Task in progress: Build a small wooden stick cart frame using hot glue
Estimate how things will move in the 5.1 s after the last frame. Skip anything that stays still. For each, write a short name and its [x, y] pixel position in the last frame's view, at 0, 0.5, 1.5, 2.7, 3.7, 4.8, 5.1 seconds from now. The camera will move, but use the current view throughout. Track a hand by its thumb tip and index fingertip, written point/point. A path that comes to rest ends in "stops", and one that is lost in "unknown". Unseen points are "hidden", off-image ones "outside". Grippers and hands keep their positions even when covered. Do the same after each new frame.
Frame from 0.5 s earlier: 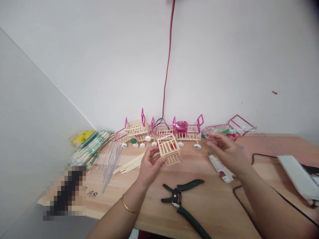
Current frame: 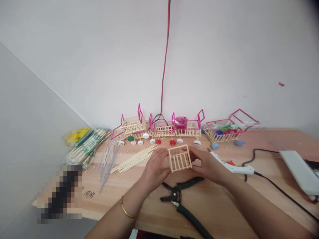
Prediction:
left hand: [169, 168]/[171, 153] [164, 169]/[172, 156] [170, 168]/[172, 153] [169, 168]/[172, 154] [174, 168]/[172, 155] [175, 169]/[171, 155] [176, 171]/[169, 151]
right hand: [189, 165]/[180, 149] [191, 171]/[179, 159] [187, 164]/[181, 153] [186, 166]/[181, 155] [181, 166]/[180, 156] [181, 167]/[179, 149] [180, 169]/[180, 149]

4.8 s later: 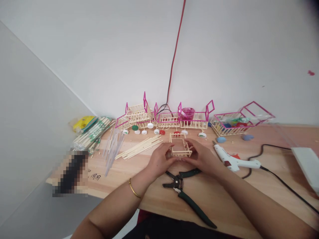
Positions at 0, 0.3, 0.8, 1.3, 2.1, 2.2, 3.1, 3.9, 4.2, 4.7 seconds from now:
small wooden stick cart frame: [180, 146] [179, 146] [179, 146] [179, 146] [178, 146] [178, 146] [180, 145] [177, 143] [179, 143] [183, 138]
left hand: [178, 158]/[175, 145] [179, 160]/[173, 141] [178, 160]/[174, 140] [178, 161]/[172, 139] [174, 162]/[167, 140] [173, 162]/[164, 138] [171, 159]/[172, 142] [174, 156]/[170, 140] [176, 157]/[172, 140] [177, 154]/[175, 139]
right hand: [184, 157]/[184, 140] [184, 159]/[184, 140] [183, 159]/[184, 140] [184, 159]/[184, 140] [185, 158]/[183, 143] [186, 157]/[184, 143] [186, 157]/[186, 149] [188, 155]/[186, 145] [188, 156]/[188, 152] [194, 150]/[190, 144]

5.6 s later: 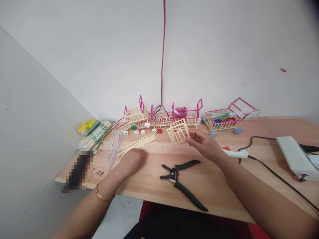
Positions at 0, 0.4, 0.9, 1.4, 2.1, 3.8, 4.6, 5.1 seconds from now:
small wooden stick cart frame: [178, 131] [186, 125] [185, 125] [184, 126] [179, 132] [174, 142] [174, 139] [175, 139]
left hand: [146, 159]/[145, 163] [177, 148]/[181, 143] [171, 146]/[170, 148] [152, 155]/[153, 158] [177, 151]/[173, 128] unknown
right hand: [186, 139]/[185, 135] [192, 132]/[193, 131] [192, 132]/[194, 131] [191, 134]/[193, 131] [187, 135]/[190, 140] [188, 151]/[186, 150] [182, 147]/[187, 148] [186, 148]/[187, 148]

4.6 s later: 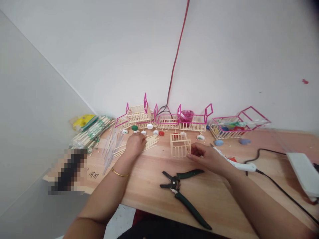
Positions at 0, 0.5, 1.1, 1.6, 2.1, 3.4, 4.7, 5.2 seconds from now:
short wooden stick piece: hidden hidden hidden hidden hidden [188, 154] [202, 151] [209, 140]
left hand: [146, 140]/[145, 141] [144, 136]/[145, 137] [150, 138]/[151, 139] [166, 138]/[168, 135] [163, 143]/[164, 145] [187, 152]/[183, 150] [202, 153]/[200, 153] [185, 148]/[185, 140]
right hand: [188, 155]/[193, 156] [191, 156]/[192, 155] [193, 163]/[194, 159] [195, 162]/[193, 159] [195, 162]/[193, 159] [191, 157]/[191, 156] [203, 153]/[204, 156] [210, 141]/[211, 144]

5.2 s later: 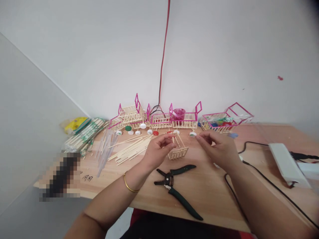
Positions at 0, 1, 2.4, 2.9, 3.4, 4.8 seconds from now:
short wooden stick piece: [197, 136] [180, 152] [182, 151] [182, 149] [185, 147] [187, 150]
left hand: [176, 145]/[175, 137] [134, 153]/[134, 154] [104, 144]/[103, 145] [105, 135]/[102, 134] unknown
right hand: [198, 137]/[199, 140] [181, 154]/[181, 155] [182, 153]/[182, 153] [183, 151]/[183, 151] [184, 148]/[183, 149] [185, 155]/[181, 143]

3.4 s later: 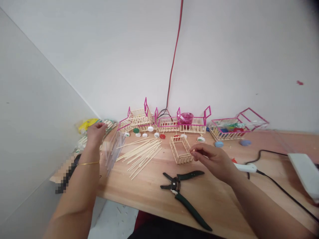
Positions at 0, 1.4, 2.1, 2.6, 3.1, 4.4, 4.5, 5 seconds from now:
short wooden stick piece: [193, 151] [196, 154] [196, 155] [198, 158] [197, 158] [198, 159] [198, 159] [196, 155]
short wooden stick piece: hidden [193, 151] [193, 153] [196, 158] [195, 155] [197, 159] [197, 159] [194, 155]
right hand: [193, 153]/[191, 153] [194, 159]/[190, 147] [195, 158]/[191, 152] [197, 160]/[195, 157] [195, 162]/[193, 153] [198, 154]/[201, 160] [198, 154]/[201, 159] [203, 151]/[202, 157]

